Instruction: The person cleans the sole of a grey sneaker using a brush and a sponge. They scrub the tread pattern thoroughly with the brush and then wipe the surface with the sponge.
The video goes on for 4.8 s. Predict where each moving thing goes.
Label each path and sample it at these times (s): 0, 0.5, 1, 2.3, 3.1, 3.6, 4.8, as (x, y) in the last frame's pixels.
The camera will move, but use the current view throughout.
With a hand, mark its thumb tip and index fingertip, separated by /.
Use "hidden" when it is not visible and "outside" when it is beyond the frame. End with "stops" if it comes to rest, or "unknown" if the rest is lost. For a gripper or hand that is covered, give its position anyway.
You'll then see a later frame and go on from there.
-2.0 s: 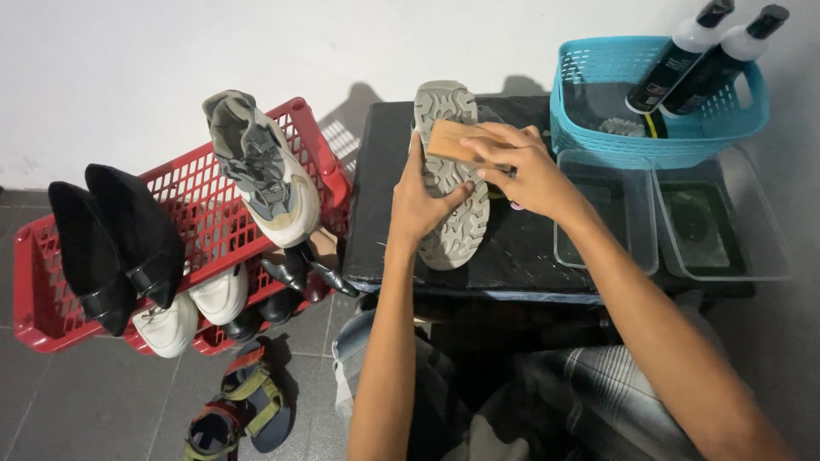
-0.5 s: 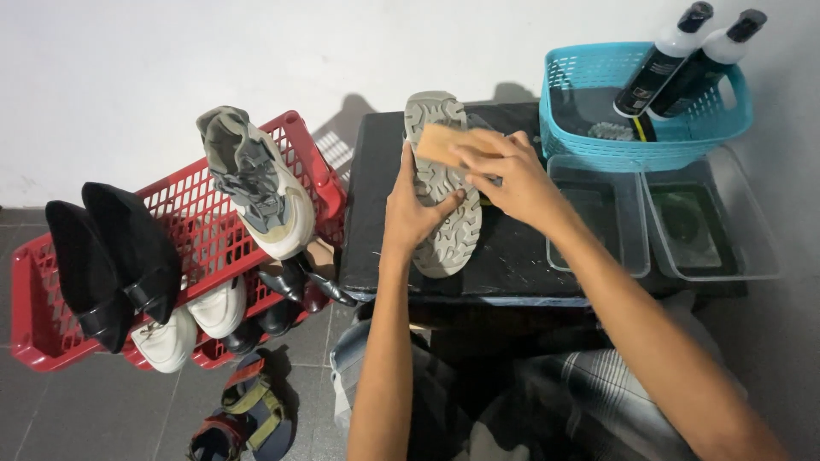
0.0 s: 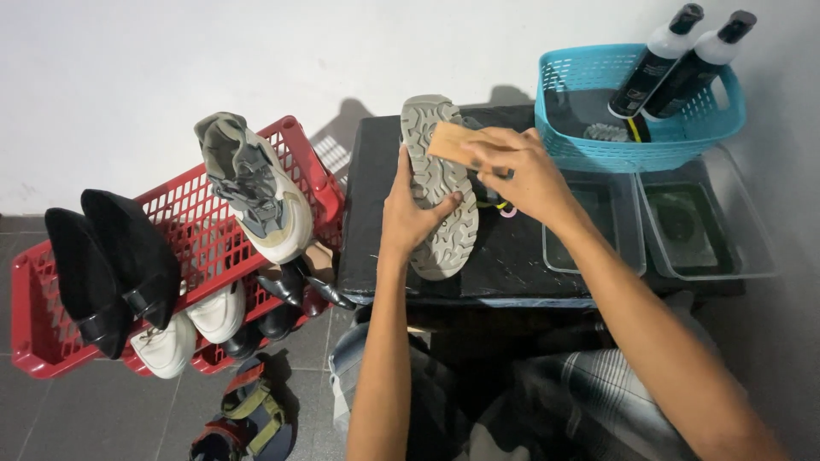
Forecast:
wooden shoe brush: (465, 147) (469, 148) (473, 152) (461, 163) (461, 160) stops
right hand: (476, 176)/(463, 148) (482, 175)/(466, 146) (485, 180)/(470, 149) (473, 189)/(456, 163) stops

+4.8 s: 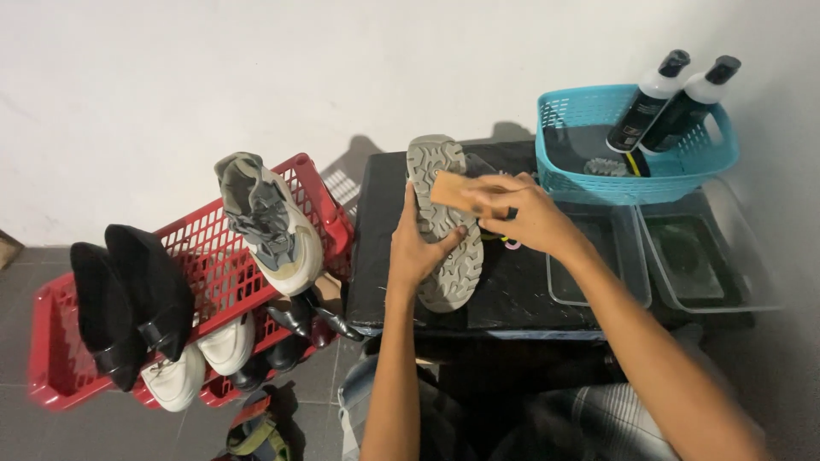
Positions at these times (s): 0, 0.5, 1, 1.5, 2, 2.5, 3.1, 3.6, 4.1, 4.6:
wooden shoe brush: (468, 195) (462, 185) (456, 185) (461, 181) (456, 185) (463, 186) (479, 179) (478, 189) (476, 195) (478, 187)
right hand: (475, 221)/(462, 195) (474, 217)/(462, 191) (465, 215)/(460, 197) (470, 209)/(465, 194) (467, 214)/(457, 192) (470, 209)/(467, 198) (488, 206)/(478, 180) (489, 218)/(474, 186) (487, 223)/(469, 191) (490, 214)/(476, 189)

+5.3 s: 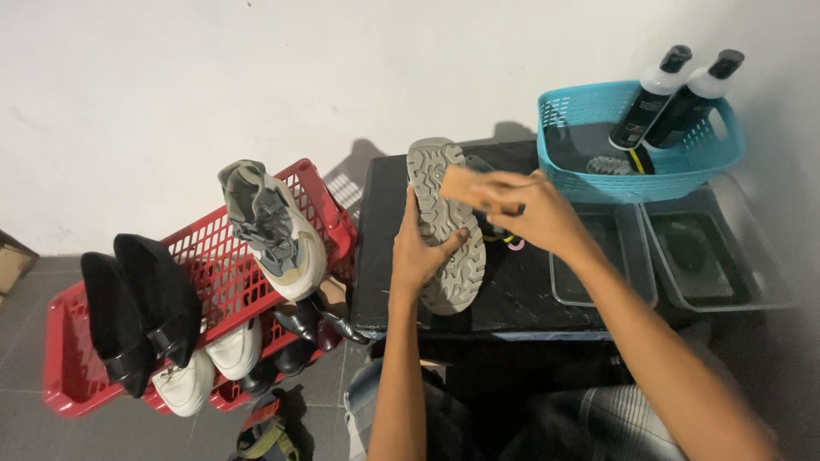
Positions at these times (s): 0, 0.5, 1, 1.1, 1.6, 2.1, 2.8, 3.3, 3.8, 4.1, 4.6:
wooden shoe brush: (477, 188) (457, 199) (461, 183) (461, 185) (455, 180) (451, 191) (458, 180) (453, 185) (462, 185) (468, 178) (470, 183)
right hand: (487, 218)/(471, 190) (468, 223)/(450, 198) (473, 193)/(473, 193) (472, 188)/(471, 188) (459, 209)/(450, 188) (463, 219)/(448, 194) (469, 203)/(459, 186) (460, 208)/(456, 199) (478, 213)/(463, 189) (477, 210)/(464, 185) (485, 208)/(466, 189)

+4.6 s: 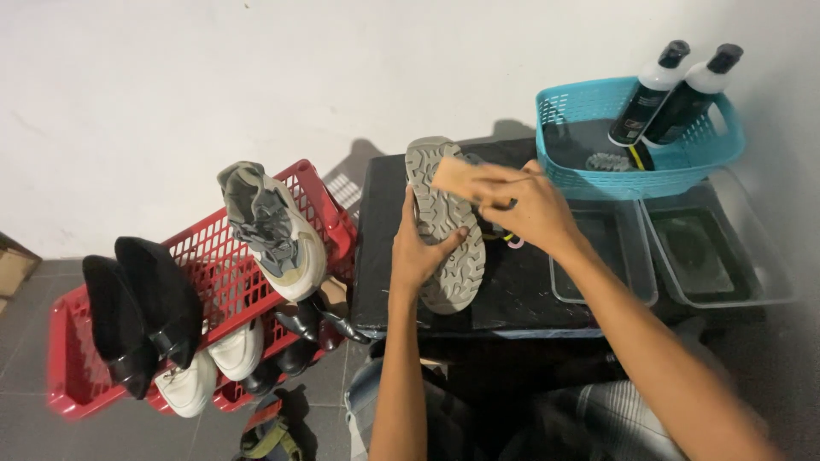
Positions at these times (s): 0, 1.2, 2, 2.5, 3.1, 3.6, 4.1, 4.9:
wooden shoe brush: (469, 182) (450, 188) (470, 184) (468, 174) (462, 190) (472, 186) stops
right hand: (484, 206)/(464, 187) (454, 213)/(446, 197) (476, 217)/(465, 192) (474, 206)/(465, 180) (470, 222)/(459, 196) (488, 212)/(473, 183) (483, 216)/(467, 186) (479, 211)/(464, 180)

